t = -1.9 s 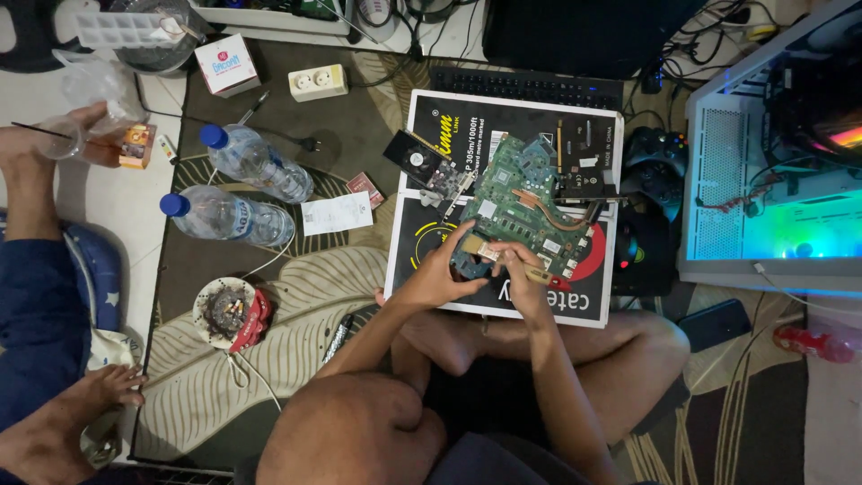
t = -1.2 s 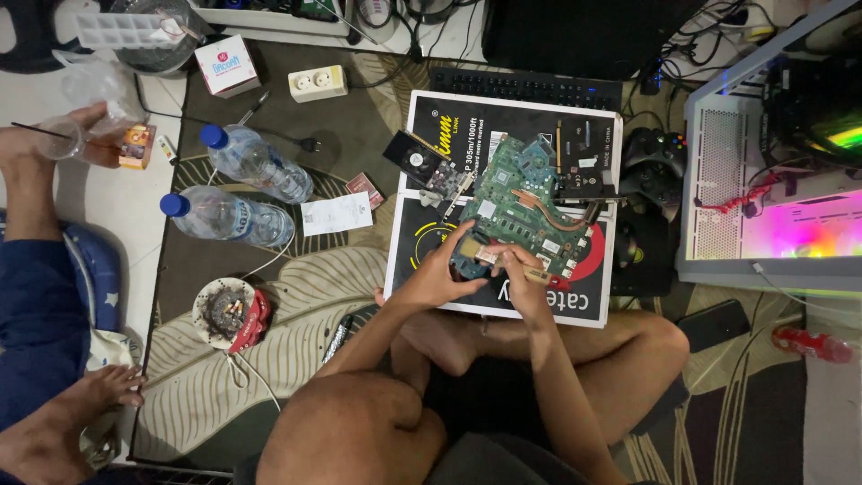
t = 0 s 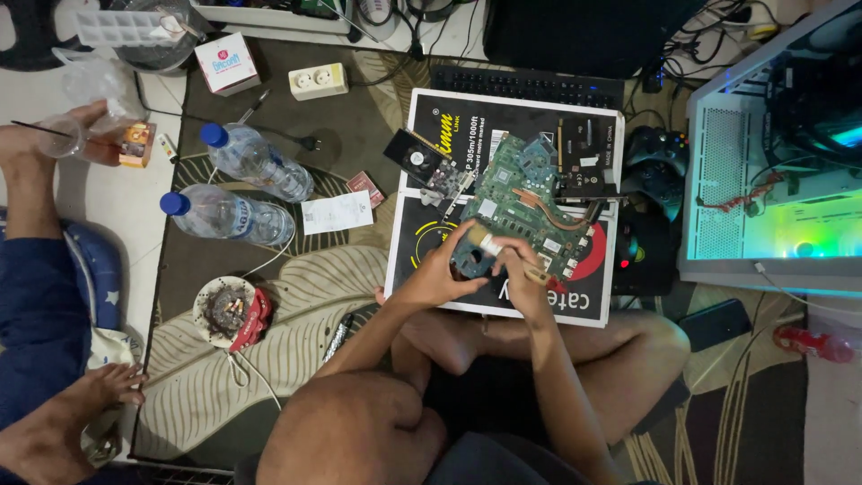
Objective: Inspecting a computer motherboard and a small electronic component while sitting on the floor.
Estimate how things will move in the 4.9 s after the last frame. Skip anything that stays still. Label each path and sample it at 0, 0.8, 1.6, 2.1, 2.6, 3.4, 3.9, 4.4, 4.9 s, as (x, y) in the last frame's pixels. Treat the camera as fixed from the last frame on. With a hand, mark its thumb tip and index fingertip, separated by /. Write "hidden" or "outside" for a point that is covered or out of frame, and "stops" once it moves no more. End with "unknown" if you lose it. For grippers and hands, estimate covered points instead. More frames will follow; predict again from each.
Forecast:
small dark cooling fan: (470, 257) (470, 258) (483, 280) (494, 302) (516, 306) (604, 205) (512, 251) (507, 257) (515, 223)
wooden paintbrush with red tip: (516, 260) (514, 260) (527, 274) (550, 294) (606, 345) (671, 217) (554, 253) (548, 260) (554, 239)
left hand: (485, 288)/(475, 220) (482, 287)/(473, 219) (500, 314)/(490, 236) (498, 351)/(509, 254) (498, 375)/(541, 249) (567, 252)/(617, 162) (530, 282)/(512, 218) (514, 286)/(510, 226) (521, 254)/(515, 197)
right hand: (507, 247)/(490, 240) (511, 248)/(491, 244) (521, 259)/(497, 258) (553, 275)/(522, 272) (616, 321)/(562, 296) (695, 190)/(646, 194) (542, 243)/(527, 243) (537, 245)/(521, 245) (542, 221)/(528, 216)

